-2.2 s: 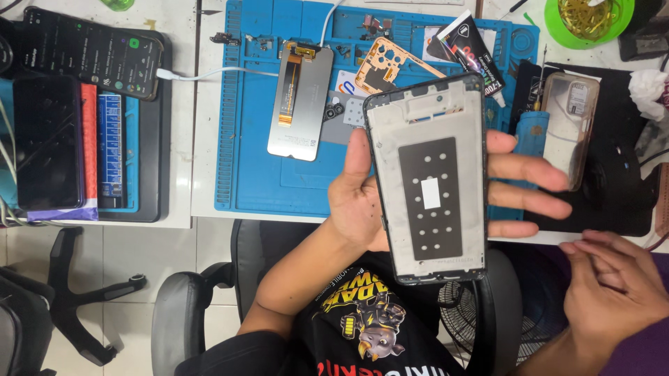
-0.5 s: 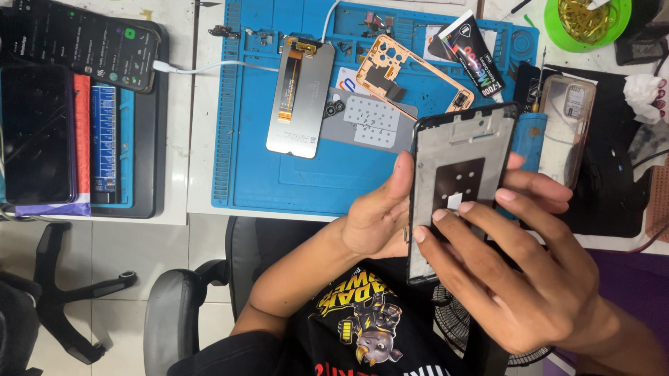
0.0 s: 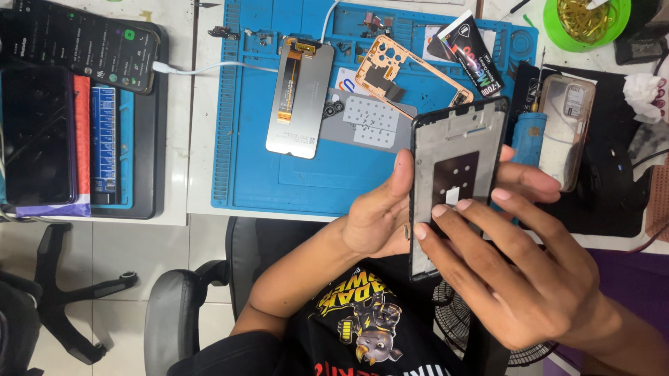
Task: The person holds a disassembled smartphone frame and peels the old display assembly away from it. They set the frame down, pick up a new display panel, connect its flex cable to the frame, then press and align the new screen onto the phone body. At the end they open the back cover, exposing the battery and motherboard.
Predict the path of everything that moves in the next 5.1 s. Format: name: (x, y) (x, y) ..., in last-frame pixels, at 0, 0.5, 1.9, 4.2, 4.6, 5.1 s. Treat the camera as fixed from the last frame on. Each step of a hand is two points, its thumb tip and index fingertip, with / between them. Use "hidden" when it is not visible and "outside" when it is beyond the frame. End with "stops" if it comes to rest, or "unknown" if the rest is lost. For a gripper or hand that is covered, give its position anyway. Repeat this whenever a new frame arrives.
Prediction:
black and silver phone frame: (454, 186) (454, 186) (450, 190) (405, 229) (419, 296) (430, 304)
small white sticker: (453, 195) (452, 195) (446, 198) (400, 233) (405, 301) (415, 310)
left hand: (401, 147)/(495, 163) (399, 148)/(500, 165) (387, 144)/(501, 167) (365, 154)/(465, 222) (393, 208)/(468, 293) (409, 215)/(471, 285)
right hand: (445, 248)/(424, 223) (444, 250)/(425, 228) (406, 279)/(417, 224) (642, 251)/(635, 247) (617, 213)/(622, 215) (570, 211)/(579, 207)

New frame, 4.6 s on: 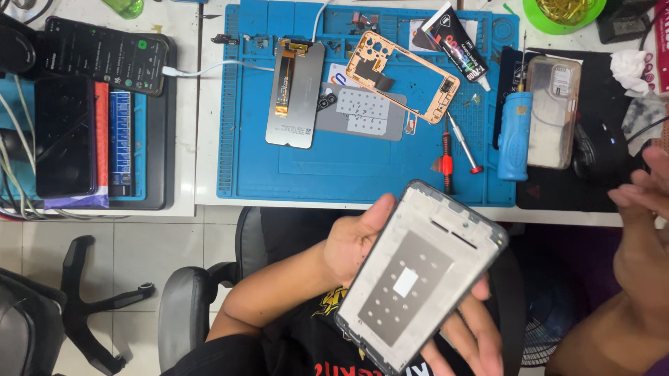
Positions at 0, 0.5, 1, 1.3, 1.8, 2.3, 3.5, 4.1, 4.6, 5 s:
black and silver phone frame: (418, 277) (431, 284) (426, 250) (392, 211) (377, 204) (379, 208) (392, 221) (388, 195) (350, 144) (346, 159)
small white sticker: (405, 282) (417, 293) (422, 255) (392, 213) (384, 210) (385, 217) (402, 226) (397, 204) (353, 152) (343, 164)
left hand: (389, 193)/(467, 272) (407, 202)/(472, 266) (420, 175)/(491, 270) (398, 142)/(447, 227) (388, 138)/(434, 222) (391, 145)/(433, 231) (405, 152)/(453, 237) (393, 129)/(450, 206) (341, 93)/(395, 144) (363, 118)/(371, 159)
right hand: (624, 194)/(628, 196) (572, 194)/(581, 189) (545, 181)/(562, 161) (449, 150)/(438, 131) (417, 152)/(400, 139) (444, 101)/(451, 100) (429, 158)/(423, 145) (583, 62)/(592, 50) (648, 154)/(646, 147) (612, 199)/(615, 203)

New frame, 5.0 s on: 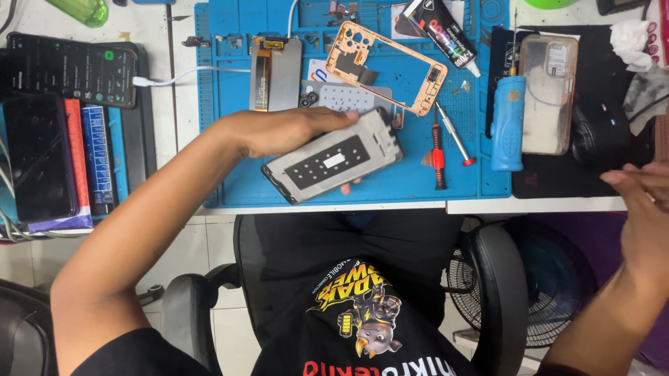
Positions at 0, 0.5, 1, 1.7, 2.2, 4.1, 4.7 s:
black and silver phone frame: (333, 159) (344, 170) (349, 172) stops
small white sticker: (333, 161) (345, 172) hidden hidden hidden (350, 172) (350, 172)
left hand: (349, 113)/(362, 153) (368, 151)/(377, 150) (388, 149)/(371, 164) (352, 204)/(365, 143) (336, 201)/(344, 136) (334, 207)/(321, 160) (356, 212)/(346, 181)
right hand: (616, 177)/(620, 181) (579, 177)/(598, 177) (538, 179)/(543, 174) (521, 174)/(545, 165) outside unknown

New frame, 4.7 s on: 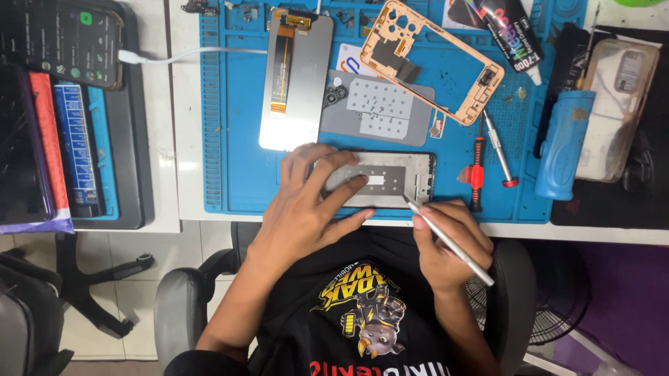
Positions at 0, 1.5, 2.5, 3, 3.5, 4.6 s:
silver craft knife: (450, 241) (420, 241) stops
left hand: (370, 216)/(362, 181) (324, 183)/(315, 183) (278, 160)/(267, 166) (270, 159)/(257, 151) (347, 186)/(340, 176) (370, 199)/(364, 190)
right hand: (415, 215)/(425, 207) (395, 210)/(403, 204) stops

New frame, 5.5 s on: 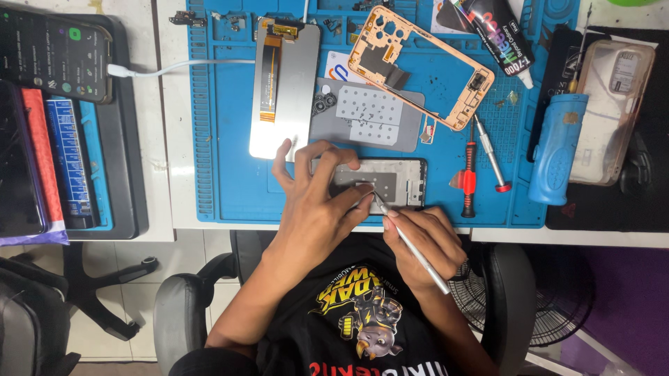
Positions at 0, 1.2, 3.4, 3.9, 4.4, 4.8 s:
display panel with orange flex cable: (284, 90) (284, 90) (287, 64) (279, 74) (346, 139) (445, 195)
silver craft knife: (412, 243) outside hidden hidden hidden hidden
left hand: (371, 206)/(366, 193) (314, 196)/(304, 189) (307, 99)/(237, 28) (308, 124)/(219, 38) (330, 164)/(307, 88) (381, 202)/(431, 221)
right hand: (386, 214)/(394, 208) outside unknown

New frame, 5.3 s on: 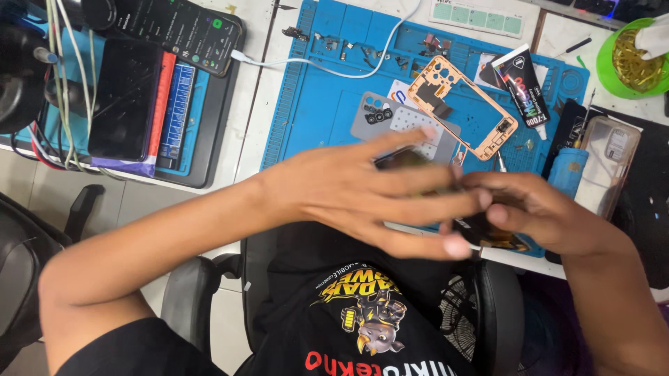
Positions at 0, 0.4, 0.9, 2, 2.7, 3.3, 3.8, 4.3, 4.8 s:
black and silver phone frame: (402, 192) (402, 192) (402, 192) (415, 172) (411, 172) (405, 168) (396, 162) (390, 163) (382, 161)
display panel with orange flex cable: (470, 214) (580, 167) (551, 166) (529, 203) (502, 206) (499, 211) (586, 200) (536, 186) (527, 188)
left hand: (414, 216)/(453, 227) (343, 217)/(347, 121) (340, 213)/(350, 130) (355, 175)/(415, 126) (346, 193)/(414, 128) (331, 182)/(412, 125) (322, 135)/(411, 111) (320, 127)/(414, 113) (314, 136)/(395, 108)
right hand: (490, 210)/(453, 191) (581, 230)/(569, 173) (529, 228)/(559, 164) (502, 254)/(549, 202) (487, 258)/(541, 203) (488, 263)/(547, 206) (586, 264)/(558, 197) (593, 221)/(513, 173) (525, 248)/(515, 186)

